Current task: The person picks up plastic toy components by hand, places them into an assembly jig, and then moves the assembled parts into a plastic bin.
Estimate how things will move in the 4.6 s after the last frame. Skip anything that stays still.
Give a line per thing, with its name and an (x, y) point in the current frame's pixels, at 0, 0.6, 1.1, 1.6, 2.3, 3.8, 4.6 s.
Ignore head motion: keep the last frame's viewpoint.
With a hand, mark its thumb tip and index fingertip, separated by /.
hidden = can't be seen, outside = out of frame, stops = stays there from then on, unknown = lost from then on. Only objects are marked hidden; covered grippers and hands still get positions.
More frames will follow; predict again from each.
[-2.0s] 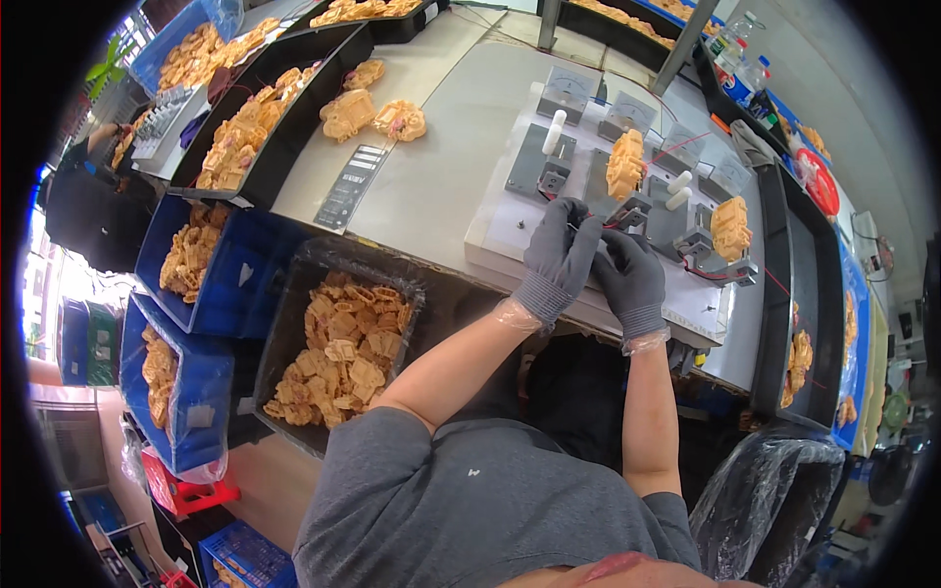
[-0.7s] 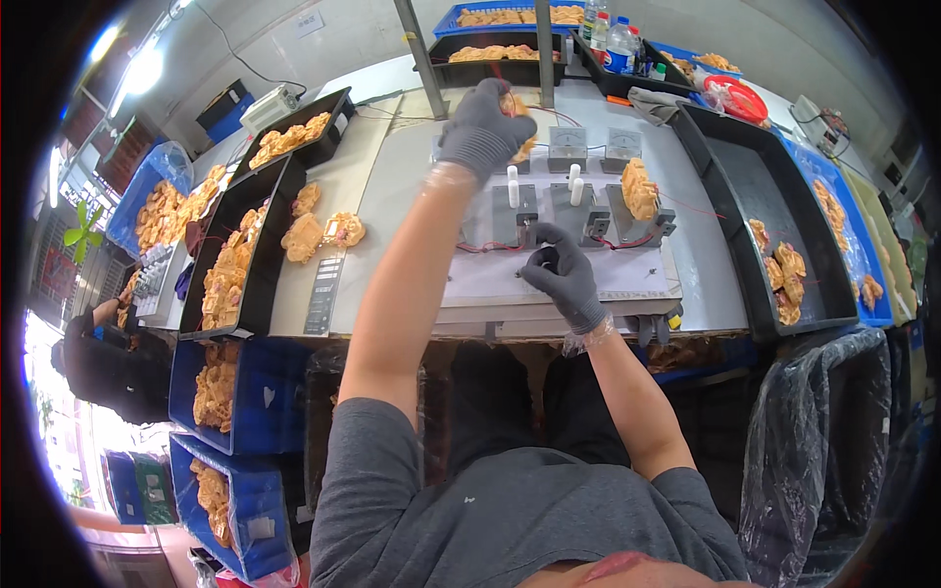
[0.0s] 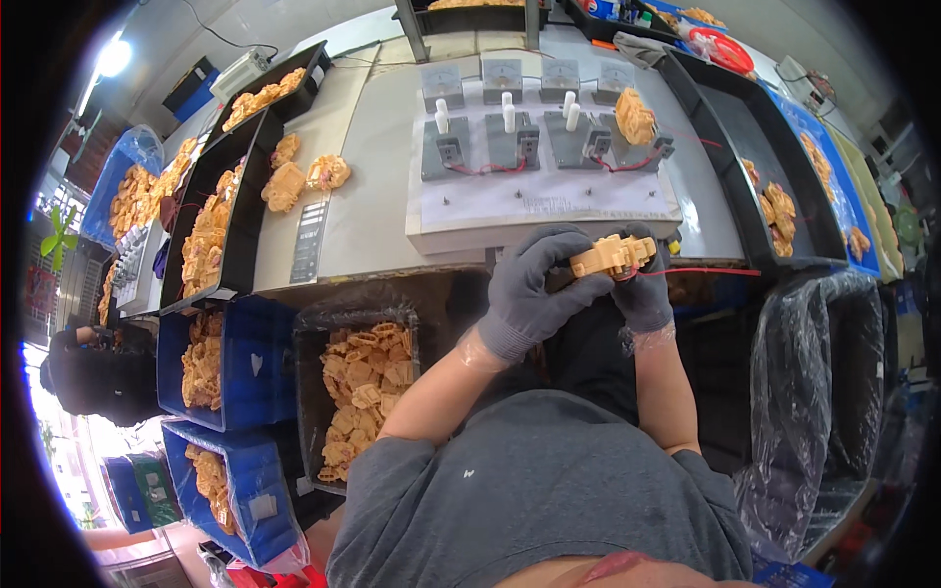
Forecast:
tan plastic toy gearbox: (613, 257) (636, 284) (649, 268) (840, 164) (863, 274) (872, 481) outside
left hand: (600, 282)/(586, 246) (614, 310)/(609, 279) (642, 297)/(639, 252) (694, 281)/(697, 253) (712, 260)/(708, 244) (644, 239)/(641, 201) (829, 522)/(841, 518)
right hand: (612, 264)/(620, 230) (647, 295)/(655, 250) (654, 285)/(645, 247) (852, 178)/(847, 174) (867, 280)/(867, 281) (857, 504)/(861, 500) outside

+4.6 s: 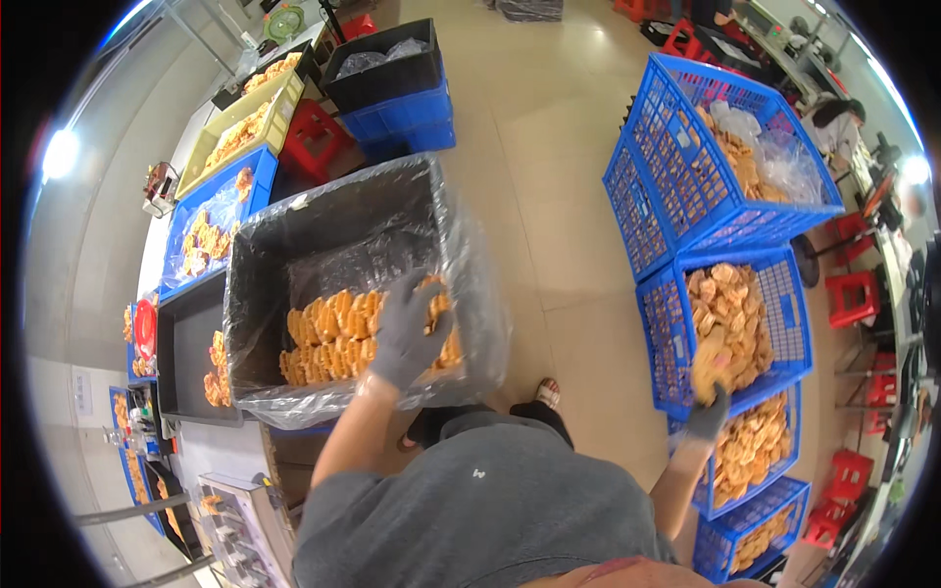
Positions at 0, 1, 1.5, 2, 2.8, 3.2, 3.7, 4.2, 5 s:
tan plastic toy gearbox: (712, 365) (587, 46) (404, 45) (319, 54) hidden hidden hidden hidden hidden
red-orange plastic stool: (489, 506) (489, 506) (489, 506) (489, 506) (489, 506) (489, 506) (489, 506) (489, 506) (467, 518)
left hand: (435, 308)/(425, 288) (453, 118)/(445, 112) (387, 120)/(376, 116) (351, 106)/(339, 108) (556, 119)/(563, 126) (609, 121)/(613, 125) (656, 219)/(656, 223) (705, 364)/(704, 360) (455, 558)/(453, 561)
right hand: (718, 392)/(720, 381) (600, 49)/(595, 50) (411, 36)/(414, 41) (316, 51)/(321, 54) (263, 94)/(262, 93) (285, 134)/(274, 142) (259, 179)/(246, 192) (268, 225)/(256, 231) (335, 109)/(325, 106)

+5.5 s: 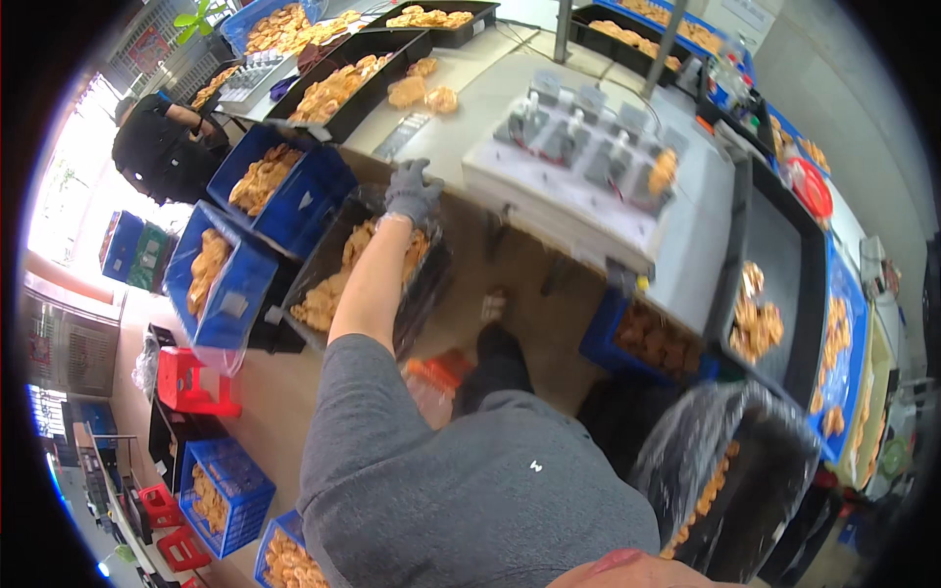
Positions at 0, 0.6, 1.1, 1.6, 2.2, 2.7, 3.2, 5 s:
tan plastic toy gearbox: (441, 100) (441, 100) (441, 100) (462, 151) (458, 135) (455, 139) (459, 138) (573, 124)
tan plastic toy gearbox: (407, 91) (407, 91) (407, 91) (407, 91) (407, 91) (407, 91) (407, 91) (437, 113)
tan plastic toy gearbox: (423, 68) (427, 70) (430, 90) (443, 90) stops
left hand: (437, 183)/(424, 162) (429, 85)/(425, 73) (443, 100)/(432, 94) (460, 175)/(465, 155) (469, 174)/(467, 144) (450, 157)/(450, 151) (459, 147)/(440, 132) (439, 120)/(415, 109)
right hand: (797, 504)/(799, 488) (683, 331)/(686, 326) (676, 344)/(683, 344) (662, 353)/(680, 350) (670, 314)/(679, 304) (676, 302)/(684, 294) (636, 237)/(655, 223) (608, 225)/(617, 213)

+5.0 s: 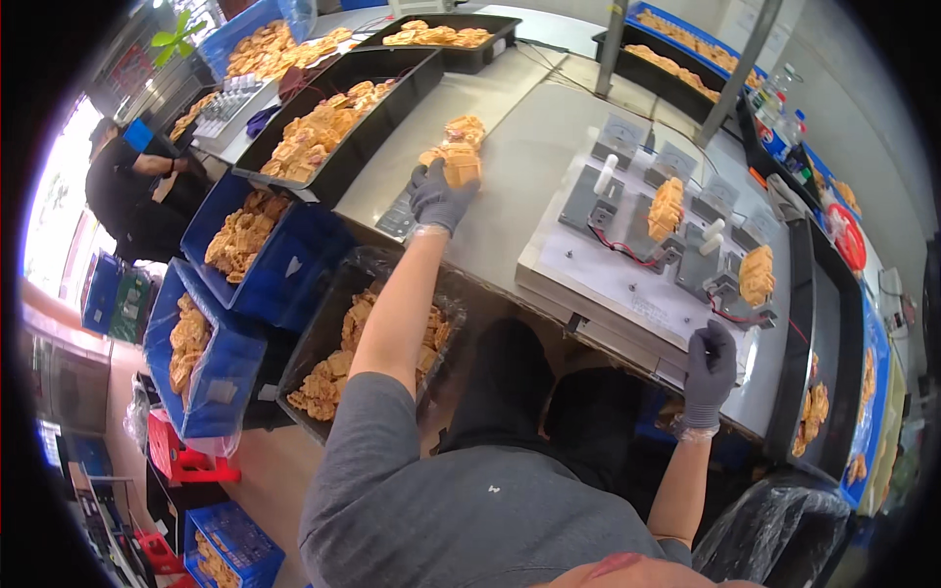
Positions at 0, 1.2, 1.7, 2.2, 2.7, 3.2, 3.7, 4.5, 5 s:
tan plastic toy gearbox: (756, 275) (756, 275) (756, 275) (756, 275) (827, 290) (832, 364) (832, 364) hidden hidden
tan plastic toy gearbox: (457, 165) (470, 179) (736, 357) (744, 369) (739, 353) (771, 241) (770, 245) (756, 271) (756, 271)
left hand: (466, 178)/(432, 161) (453, 186)/(456, 174) (722, 364)/(735, 338) (731, 374)/(745, 352) (724, 365)/(730, 344) (773, 236)/(770, 212) (774, 277)/(771, 244) (602, 299)/(611, 289) (478, 188)/(478, 162)
right hand: (698, 340)/(708, 324) (732, 342)/(738, 336) (721, 357)/(732, 340) (777, 314)/(779, 300) (816, 289)/(831, 277) (777, 320)/(787, 303) (735, 329)/(751, 314) (656, 310)/(660, 299) (628, 295)/(633, 285)

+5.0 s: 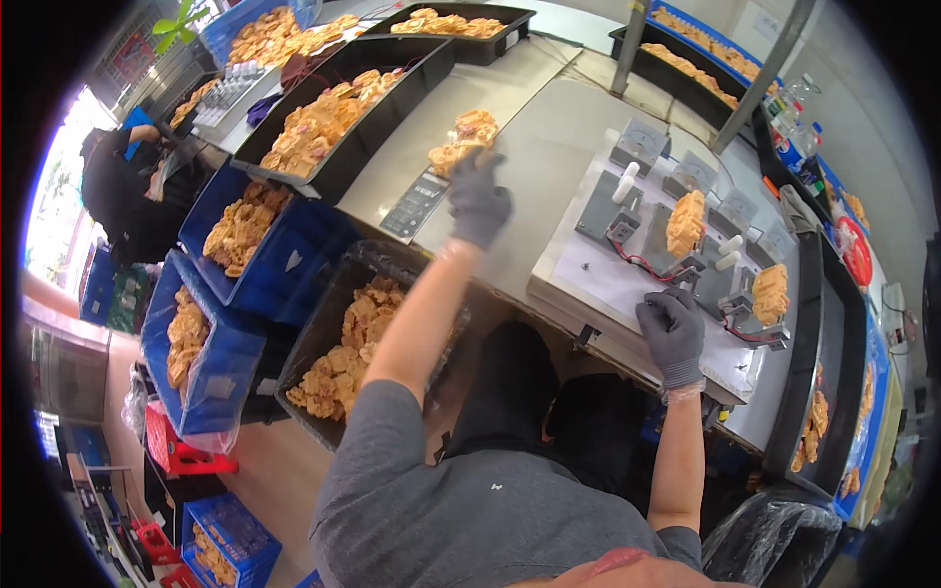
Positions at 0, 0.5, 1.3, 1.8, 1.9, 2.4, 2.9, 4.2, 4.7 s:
tan plastic toy gearbox: (685, 222) (685, 222) (685, 222) (685, 222) (685, 222) (730, 186) (835, 393) hidden hidden
tan plastic toy gearbox: (451, 156) (473, 198) (652, 306) (681, 320) (671, 318) (645, 314) (675, 293) (690, 222) (690, 222)
left hand: (496, 186)/(497, 159) (475, 208)/(460, 183) (642, 331)/(648, 296) (661, 344)/(682, 310) (652, 341)/(668, 310) (625, 321)/(643, 297) (654, 309)/(659, 267) (652, 286)/(650, 262) (655, 290)/(652, 276)
right hand: (646, 310)/(651, 300) (651, 310)/(660, 296) (648, 319)/(663, 292) (667, 315)/(669, 297) (668, 308)/(671, 293) (716, 192)/(738, 165) (833, 393)/(847, 399) (649, 305)/(661, 293) (742, 365)/(746, 367)

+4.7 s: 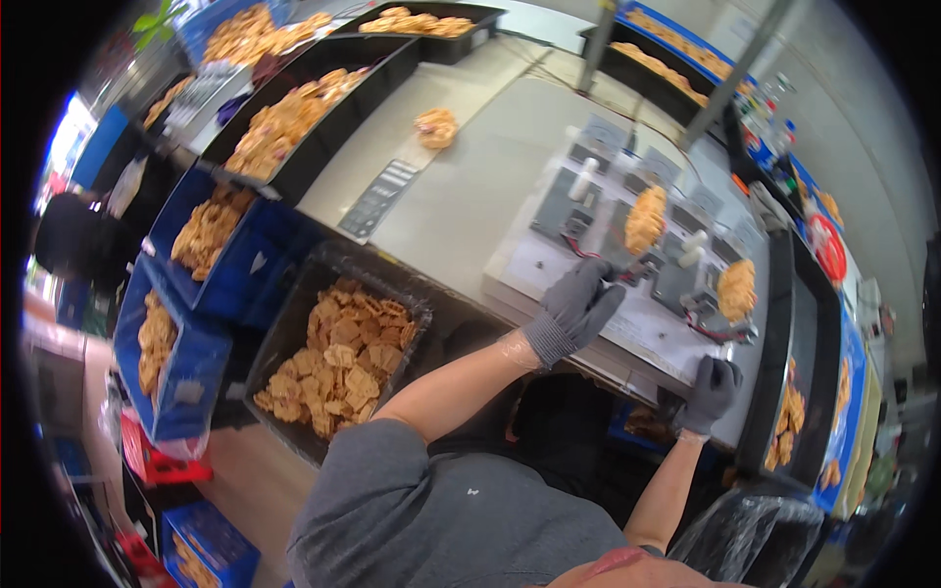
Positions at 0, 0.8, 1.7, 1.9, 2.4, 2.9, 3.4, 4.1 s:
tan plastic toy gearbox: (737, 290) (737, 290) (737, 290) (737, 290) (737, 290) (765, 273) (802, 327) (835, 394)
tan plastic toy gearbox: (435, 128) (451, 167) (437, 199) (594, 307) (724, 386) (706, 382) (757, 320) (748, 270)
left hand: (611, 288)/(608, 274) (447, 177)/(439, 168) (446, 215)/(423, 192) (596, 308)/(592, 271) (709, 391)/(723, 365) (695, 385)/(707, 363) (755, 311)/(750, 278) (752, 311)/(751, 273)
right hand: (708, 362)/(712, 364) (708, 364)/(714, 362) (695, 366)/(711, 359) (693, 369)/(712, 359) (709, 363)/(718, 347) (746, 280)/(759, 256) (806, 351)/(818, 352) (706, 340)/(725, 334)

